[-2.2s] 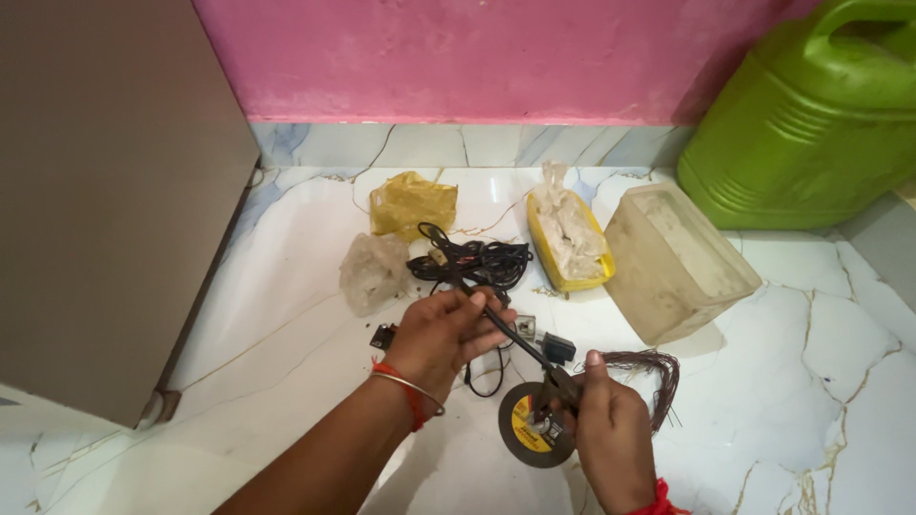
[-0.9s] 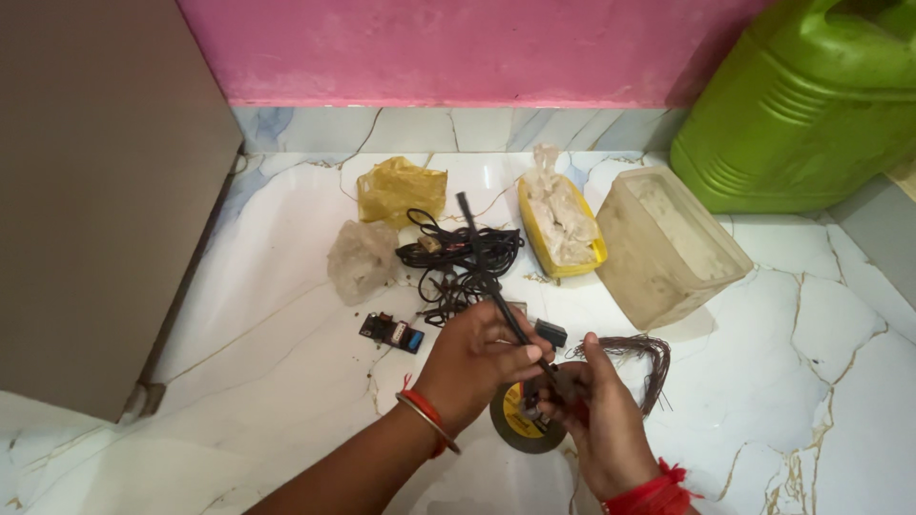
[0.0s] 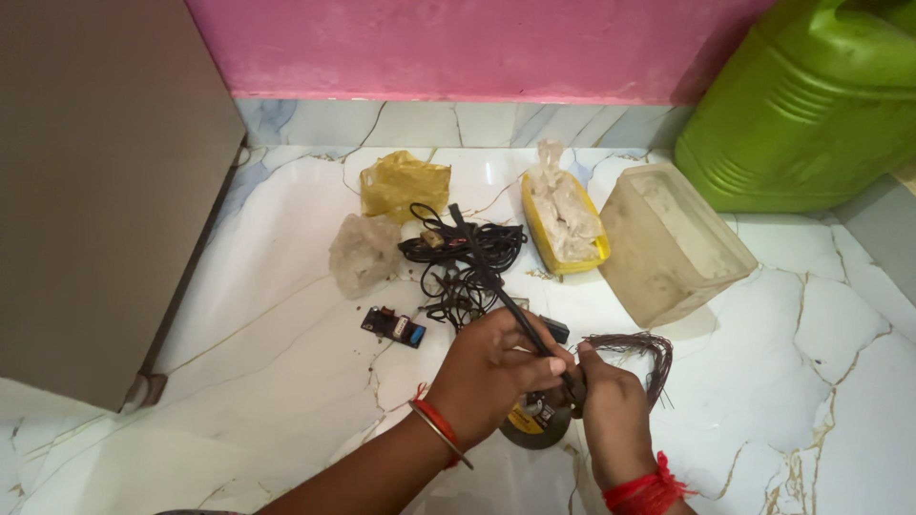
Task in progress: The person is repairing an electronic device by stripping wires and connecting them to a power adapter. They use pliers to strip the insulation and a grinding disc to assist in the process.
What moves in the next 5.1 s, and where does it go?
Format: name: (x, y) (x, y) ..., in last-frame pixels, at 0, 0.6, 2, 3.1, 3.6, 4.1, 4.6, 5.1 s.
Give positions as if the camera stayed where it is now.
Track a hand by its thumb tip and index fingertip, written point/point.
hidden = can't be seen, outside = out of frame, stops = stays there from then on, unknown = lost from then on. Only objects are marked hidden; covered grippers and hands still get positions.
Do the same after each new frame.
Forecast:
short thick black cable: (504, 298) (480, 289) (469, 280) (467, 294) (459, 290) (453, 289) (436, 282) (438, 286)
small dark metal stripping tool: (575, 386) (547, 370) (538, 369) (559, 349) (550, 340) (472, 390) (472, 390) (481, 405)
left hand: (555, 365)/(549, 344) (518, 330)/(510, 315) (524, 331)/(514, 323) (503, 316)/(493, 302) (498, 312)/(486, 299) (491, 309)/(482, 297) (480, 311)/(469, 295) (481, 319)/(470, 303)
right hand: (589, 346)/(567, 383) (566, 340)/(531, 353) (549, 353)/(554, 380) (590, 330)/(550, 355) (572, 338)/(552, 341) (563, 367)/(554, 354) (477, 462)/(470, 399) (503, 444)/(486, 432)

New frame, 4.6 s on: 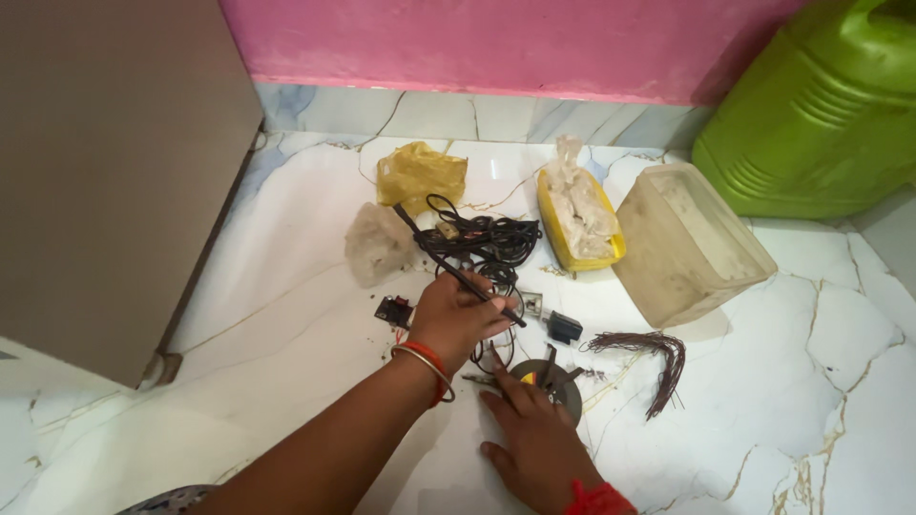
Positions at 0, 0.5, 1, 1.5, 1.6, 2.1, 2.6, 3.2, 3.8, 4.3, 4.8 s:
short thick black cable: (454, 272) (455, 277) (438, 278) (444, 293) (449, 295) (466, 298) (475, 301) (469, 301) (510, 324) (552, 337) (408, 373)
small dark metal stripping tool: (482, 381) (494, 396) (545, 356) (563, 342) (561, 335) (566, 318) (562, 316) (562, 323) (584, 318) (600, 336) (588, 339)
left hand: (497, 303)/(486, 286) (496, 310)/(486, 294) (480, 299)/(469, 286) (487, 298)/(474, 288) (491, 299)/(481, 294) (498, 297)/(487, 292) (503, 304)/(492, 298) (507, 308)/(500, 304) (545, 324)/(531, 311) (551, 347)/(537, 348) (537, 349)/(523, 351)
right hand: (487, 452)/(482, 389) (514, 435)/(497, 423) (525, 363)/(525, 363) (592, 338)/(586, 316) (594, 338)/(589, 318) (600, 331)/(596, 313) (595, 329)/(590, 311) (591, 333)/(586, 310) (621, 324)/(598, 312) (654, 307)/(608, 322) (629, 320)/(600, 330)

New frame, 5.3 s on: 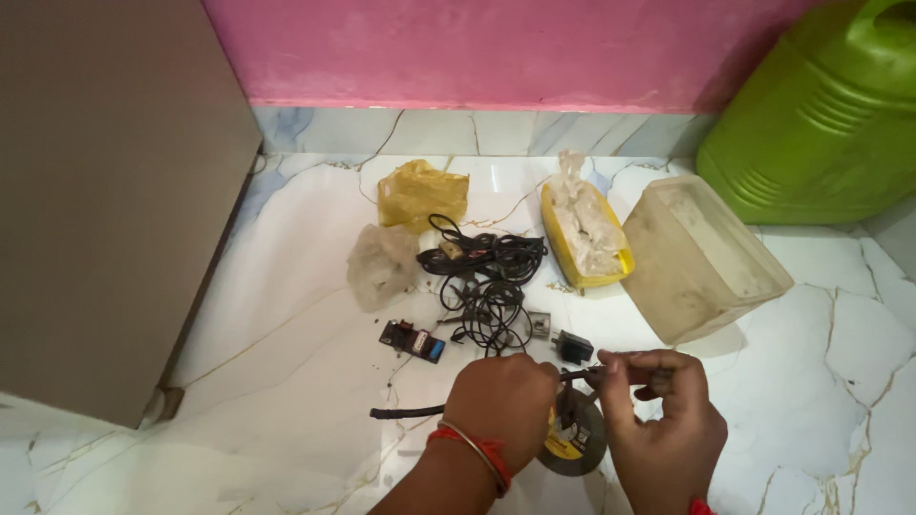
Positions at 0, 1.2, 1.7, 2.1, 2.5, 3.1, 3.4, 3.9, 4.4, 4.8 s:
short thick black cable: (422, 412) (417, 422) (413, 429) (412, 431) (413, 432) (413, 430) (411, 437) (418, 457) (409, 473) (398, 426)
small dark metal stripping tool: (595, 373) (597, 372) (616, 370) (612, 372) (601, 374) (593, 374) (590, 374) (593, 377) (595, 384) (609, 361)
left hand: (542, 399)/(540, 399) (553, 390)/(536, 392) (556, 379)/(533, 388) (552, 379)/(530, 390) (549, 385)/(532, 392) (550, 390)/(533, 396) (538, 401)/(534, 404) (537, 409)/(535, 416) (538, 409)/(532, 412) (539, 366)/(525, 356)
right hand: (612, 361)/(638, 361) (628, 344)/(608, 351) (646, 350)/(629, 357) (640, 352)/(625, 358) (627, 350)/(616, 358) (620, 346)/(607, 357) (601, 353)/(609, 361) (572, 370)/(596, 371) (573, 375)/(591, 377) (644, 344)/(622, 345)

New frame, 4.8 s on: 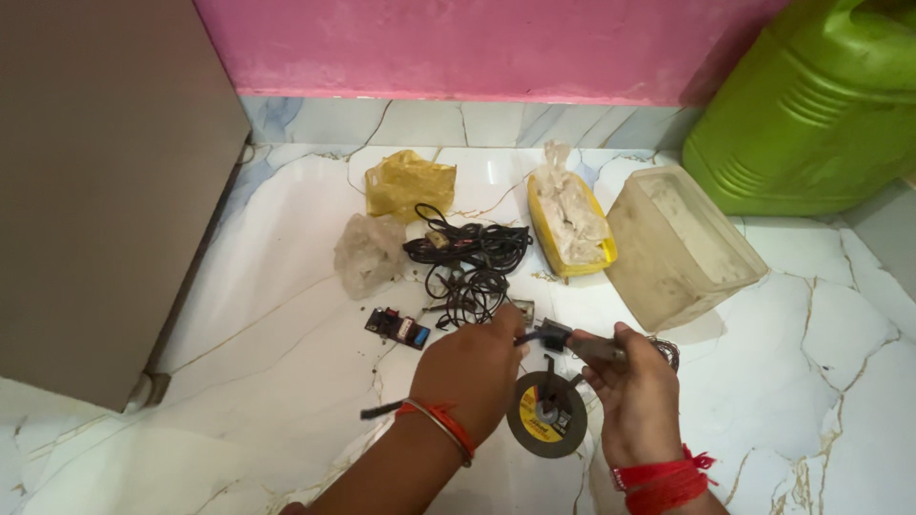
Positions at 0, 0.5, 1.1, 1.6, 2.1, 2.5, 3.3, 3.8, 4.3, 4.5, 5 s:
short thick black cable: (386, 409) (542, 345) (374, 417) (377, 416) (554, 375) (562, 380) (561, 360) (575, 379) (563, 379) (393, 397) (471, 290)
small dark metal stripping tool: (594, 348) (600, 346) (595, 351) (581, 357) (579, 370) (577, 373) (606, 361) (623, 377) (614, 380) (614, 371) (555, 384)
left hand: (525, 351)/(511, 341) (530, 350)/(519, 349) (530, 356)/(519, 360) (533, 369)/(518, 369) (545, 375)/(533, 385) (555, 385)/(549, 400) (549, 366)/(540, 370) (574, 389)/(566, 386) (557, 385)/(547, 384) (536, 372)/(525, 372) (469, 303)/(465, 298)
right hand: (628, 330)/(607, 331) (634, 329)/(614, 327) (628, 329)/(604, 330) (610, 329)/(595, 329) (601, 336)/(605, 337) (587, 355)/(596, 347) (645, 317)/(627, 333) (630, 331)/(626, 352) (648, 318)/(635, 347) (647, 317)/(631, 340) (527, 381)/(543, 378)

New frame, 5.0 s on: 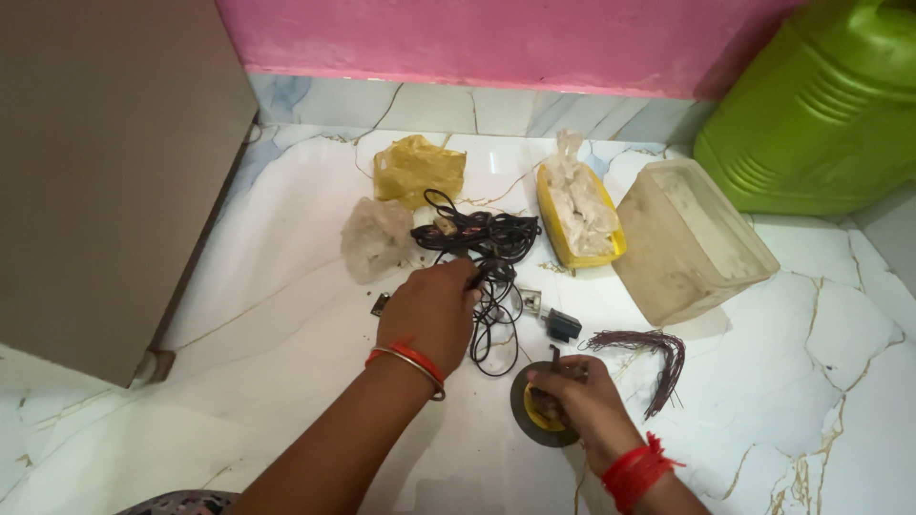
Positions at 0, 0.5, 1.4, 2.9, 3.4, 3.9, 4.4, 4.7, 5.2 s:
short thick black cable: (478, 278) (476, 270) (523, 297) (559, 262) (596, 291) (574, 340) (701, 248) (641, 279) (597, 316)
small dark metal stripping tool: (558, 375) (535, 358) (511, 348) stops
black power adapter: (563, 326) (563, 326) (563, 326) (510, 288) (489, 279) (490, 275) (508, 285) (497, 282) (496, 285)
left hand: (476, 292)/(472, 286) (474, 290)/(470, 288) (518, 287)/(504, 292) (498, 263)/(512, 283) (480, 247)/(494, 275) (481, 245)/(483, 283) (548, 319)/(510, 265) (537, 316)/(502, 260) (531, 320)/(504, 268)
right hand: (531, 371)/(546, 368) (518, 382)/(553, 329) (531, 354)/(515, 346) (594, 312)/(587, 293) (634, 345)/(625, 316) (620, 377)/(603, 349) (730, 321)/(714, 293) (669, 331)/(648, 314) (624, 350)/(621, 340)

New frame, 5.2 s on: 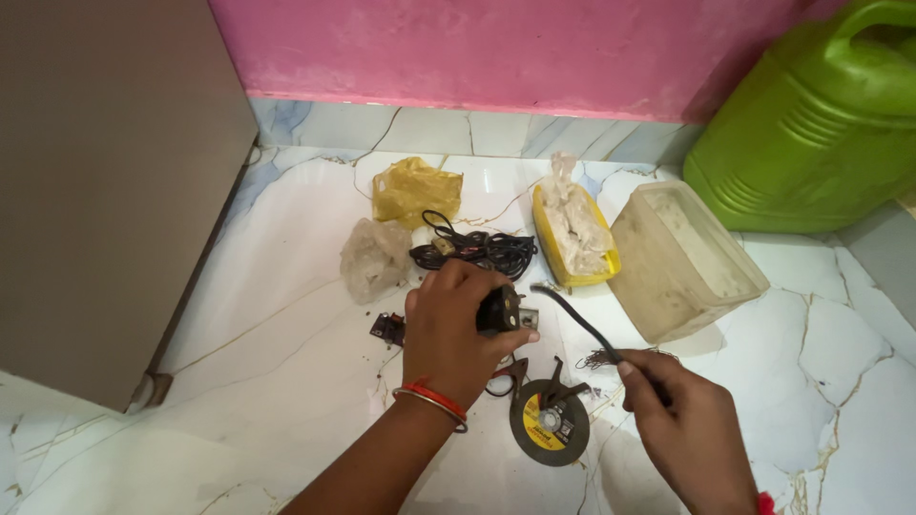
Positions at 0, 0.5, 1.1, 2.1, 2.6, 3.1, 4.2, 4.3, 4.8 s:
short thick black cable: (598, 338) (594, 322) (629, 309) (571, 332) (535, 343) (549, 358) (595, 312) (600, 306) (487, 377)
black power adapter: (499, 309) (499, 319) (474, 313) (469, 315) (467, 312) (474, 316) (463, 318) (470, 312) (460, 320)
left hand: (534, 343)/(506, 291) (531, 353)/(511, 297) (450, 277)/(473, 294) (429, 266)/(464, 289) (462, 279)/(473, 284) (457, 283)/(481, 295) (432, 275)/(473, 296) (435, 273)/(477, 291) (440, 272)/(469, 296)
right hand: (626, 372)/(623, 362) (605, 350)/(591, 342) (631, 360)/(633, 336) (582, 396)/(592, 365) (558, 391)/(554, 355) (560, 394)/(555, 375) (570, 403)/(553, 376) (612, 389)/(608, 347) (523, 424)/(502, 397)

